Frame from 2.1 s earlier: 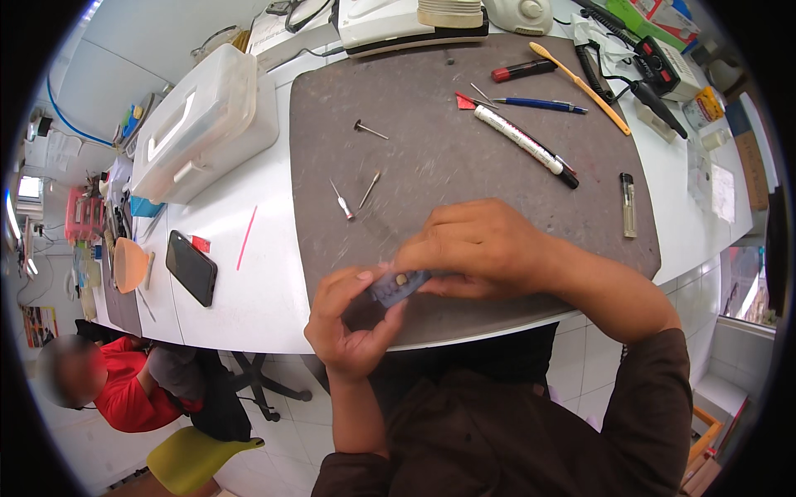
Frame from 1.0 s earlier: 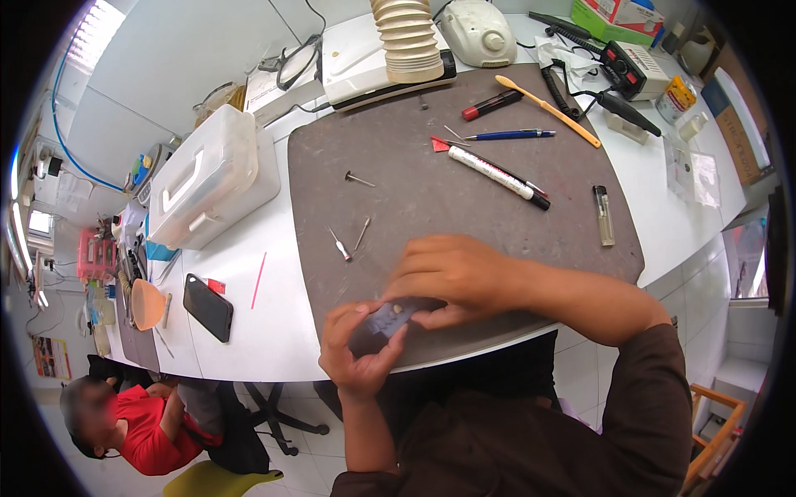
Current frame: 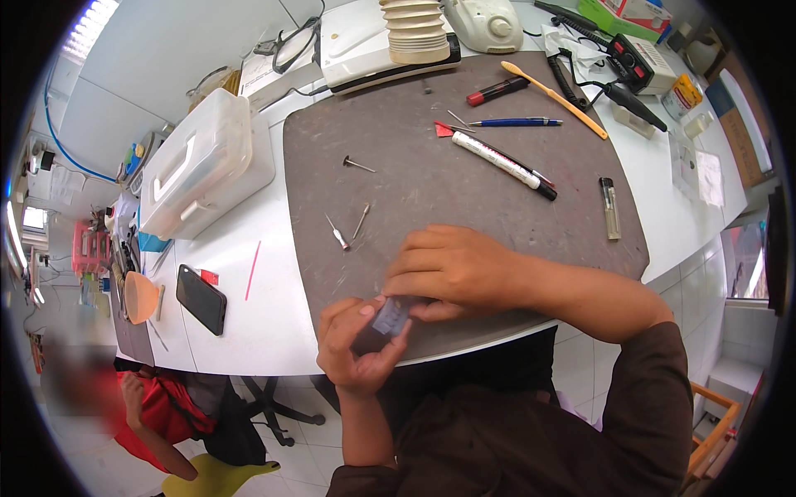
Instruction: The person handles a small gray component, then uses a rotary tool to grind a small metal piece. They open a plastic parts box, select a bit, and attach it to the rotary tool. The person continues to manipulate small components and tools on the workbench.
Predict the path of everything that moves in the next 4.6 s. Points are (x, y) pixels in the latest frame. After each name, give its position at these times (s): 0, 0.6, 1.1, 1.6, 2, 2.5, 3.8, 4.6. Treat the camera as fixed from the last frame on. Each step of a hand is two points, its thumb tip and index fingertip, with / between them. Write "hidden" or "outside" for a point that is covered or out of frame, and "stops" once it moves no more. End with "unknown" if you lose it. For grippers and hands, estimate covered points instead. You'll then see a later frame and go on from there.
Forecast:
gray curved dental model: (384, 312) (393, 297) (386, 314) (381, 310) (395, 300) hidden (423, 260) (416, 219)
blue-gray straight dental model: (394, 319) (402, 305) (396, 320) (389, 316) (408, 308) (434, 309) (411, 287) (411, 287)
small ivory dental crown: (401, 298) (401, 295) (400, 297) (399, 300) (399, 302) (463, 170) hidden (434, 206)
left hand: (403, 320)/(366, 306) (402, 315)/(371, 297) (404, 319)/(372, 312) (401, 317)/(361, 306) (397, 312)/(378, 291) (409, 307)/(395, 291) (410, 269)/(405, 255) (405, 230)/(398, 217)
right hand: (421, 312)/(393, 293) (427, 303)/(402, 282) (420, 314)/(394, 292) (416, 312)/(390, 290) (422, 310)/(401, 286) (416, 285)/(401, 274) (454, 168)/(448, 156) (440, 222)/(426, 202)

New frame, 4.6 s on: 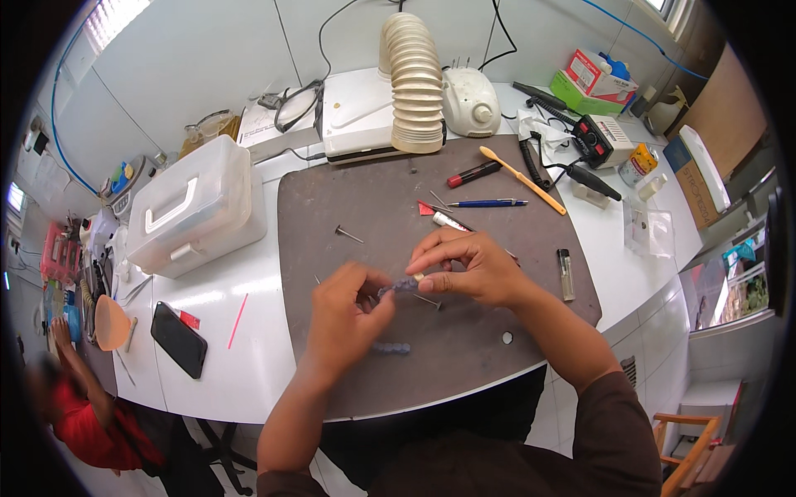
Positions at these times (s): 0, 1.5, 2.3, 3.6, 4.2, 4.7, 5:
gray curved dental model: (399, 287) (375, 259) (398, 273) (395, 279) (397, 280) (383, 274) (384, 275)
blue-gray straight dental model: (392, 348) (402, 279) (410, 301) (430, 275) (429, 279) (427, 269) (433, 278)
small ivory dental crown: (418, 277) (375, 259) (399, 270) (404, 276) (406, 277) (406, 275) (405, 286)
left hand: (388, 296)/(383, 285) (372, 274)/(366, 258) (389, 295)/(392, 264) (383, 282)/(383, 263) (382, 281)/(381, 263) (380, 280)/(378, 268) (391, 288)/(387, 280)

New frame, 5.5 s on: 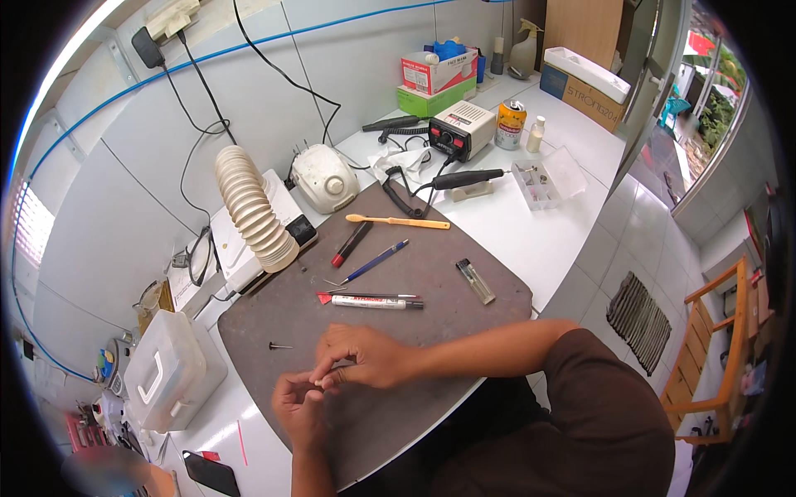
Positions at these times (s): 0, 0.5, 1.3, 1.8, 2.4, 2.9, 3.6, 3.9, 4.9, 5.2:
blue-gray straight dental model: (343, 364) (362, 349) stops
small ivory dental crown: (317, 383) (306, 376) (290, 367) (290, 367) (290, 367) (290, 367) (290, 367) (290, 367) hidden hidden
black rotary tool handpiece: (466, 179) (466, 179) (423, 178) (399, 200) (398, 225) (392, 233) (400, 226) (398, 226) (394, 219) (424, 203)
left hand: (314, 382)/(312, 378) (309, 365)/(302, 359) (397, 261)/(374, 239) (383, 237)/(368, 230) (373, 255)/(375, 264) (352, 282)/(351, 276) (394, 250)/(379, 236) (389, 251)/(376, 235) (340, 342)/(328, 322) (411, 322)/(408, 294)
right hand: (327, 387)/(318, 379) (365, 266)/(348, 251) (397, 216)/(396, 184) (379, 207)/(386, 227) (387, 216)/(383, 223) (396, 207)/(383, 219) (390, 219)/(392, 221) (390, 214)/(393, 221) (397, 190)/(396, 217) (413, 172)/(412, 202)

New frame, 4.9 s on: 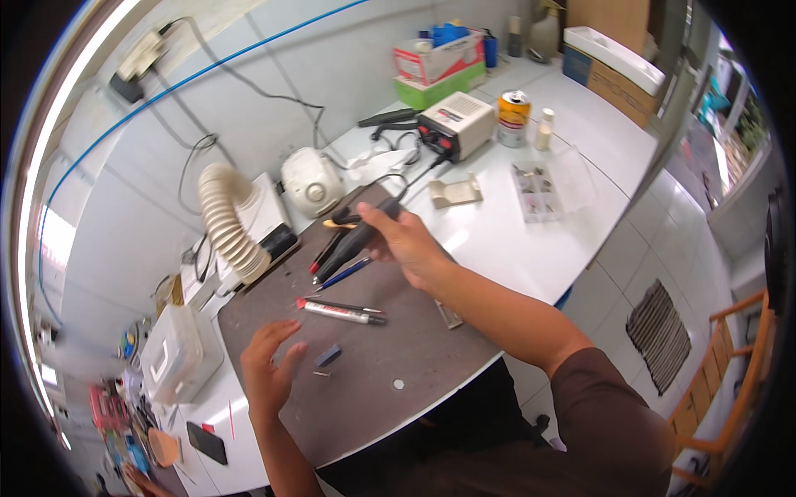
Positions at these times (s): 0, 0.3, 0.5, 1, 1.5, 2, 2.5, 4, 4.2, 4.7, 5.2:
black rotary tool handpiece: (358, 236) (394, 216) (385, 214) (375, 209) (373, 208) (352, 225) (363, 217) (362, 211) (368, 204) (366, 207) (359, 221)
clear plastic compartment parts box: (551, 188) (551, 188) (551, 188) (555, 185) (555, 203) (555, 203) (546, 211) stops
left hand: (306, 347)/(297, 327) (359, 343)/(356, 318) (427, 278)/(432, 251) (510, 180)/(518, 174) (511, 203)/(517, 196) (516, 203)/(529, 193) (518, 215)/(527, 213) (507, 234)/(525, 230) (502, 223)/(522, 210) (497, 227)/(511, 217) (504, 229)/(524, 223)
right hand: (366, 203)/(372, 227) (394, 178)/(394, 209) (382, 186)/(377, 213) (361, 198)/(367, 227) (361, 195)/(365, 231) (341, 202)/(348, 235) (347, 199)/(352, 232) (355, 195)/(353, 236) (359, 191)/(357, 232) (356, 194)/(353, 236) (347, 193)/(345, 234)

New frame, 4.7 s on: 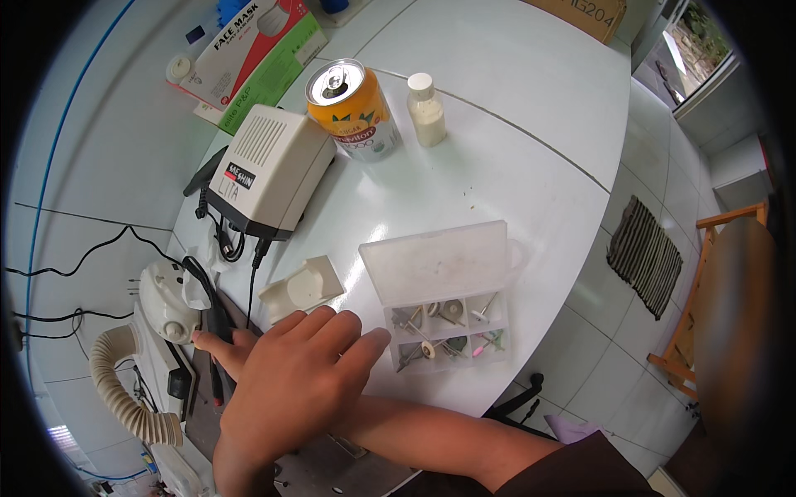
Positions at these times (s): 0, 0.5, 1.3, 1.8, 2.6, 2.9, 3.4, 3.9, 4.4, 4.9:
black rotary tool handpiece: (220, 333) (224, 347) (220, 346) (218, 391) (217, 398) (216, 392) (217, 393) (221, 407) (233, 389) (237, 340)
thin metal grinding bit: hidden hidden (270, 401) (221, 450) (220, 451) (214, 449) (218, 454) hidden hidden hidden
left hand: (355, 370)/(377, 338) (375, 346)/(408, 323) (250, 410)/(257, 401) (219, 458)/(223, 454) (220, 459)/(225, 456) (214, 459)/(218, 454) (222, 458)/(199, 444) (240, 444)/(203, 430) (255, 415)/(233, 408) (217, 408)/(199, 385)
right hand: (198, 337)/(226, 368) (193, 333)/(221, 363) (204, 309)/(214, 347) (210, 400)/(210, 380) (204, 400)/(210, 390) (203, 397)/(207, 381) (210, 404)/(208, 381) (218, 419)/(214, 398) (218, 390)/(232, 389) (221, 368)/(221, 352)

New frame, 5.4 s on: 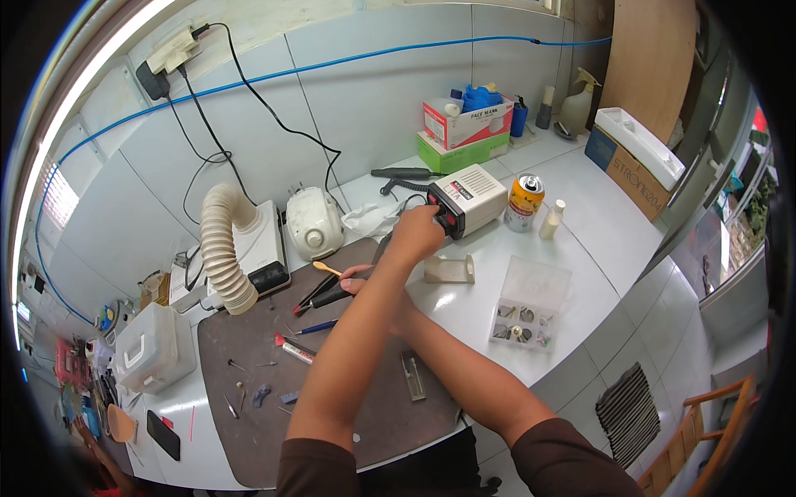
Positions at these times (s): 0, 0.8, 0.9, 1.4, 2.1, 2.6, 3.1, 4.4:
small ivory dental crown: (239, 384) (239, 384) (239, 384) (239, 384) (239, 384) hidden hidden (280, 413)
black rotary tool handpiece: (342, 290) (345, 286) (347, 284) (349, 283) (353, 280) (387, 274) (349, 314) (322, 426)
thin metal grinding bit: hidden hidden hidden hidden hidden (331, 299) (294, 322) (280, 415)
left hand: (430, 228)/(436, 208) (432, 223)/(432, 206) (435, 222)/(434, 205) (434, 213)/(432, 199) (432, 210)/(434, 194) (290, 350)/(287, 337) (254, 383)/(251, 374) (279, 421)/(274, 412)
right hand: (342, 284)/(342, 277) (348, 276)/(347, 272) (351, 274)/(350, 271) (352, 271)/(352, 269) (352, 272)/(353, 269) (361, 280)/(373, 267) (324, 326)/(327, 305) (299, 433)/(296, 415)

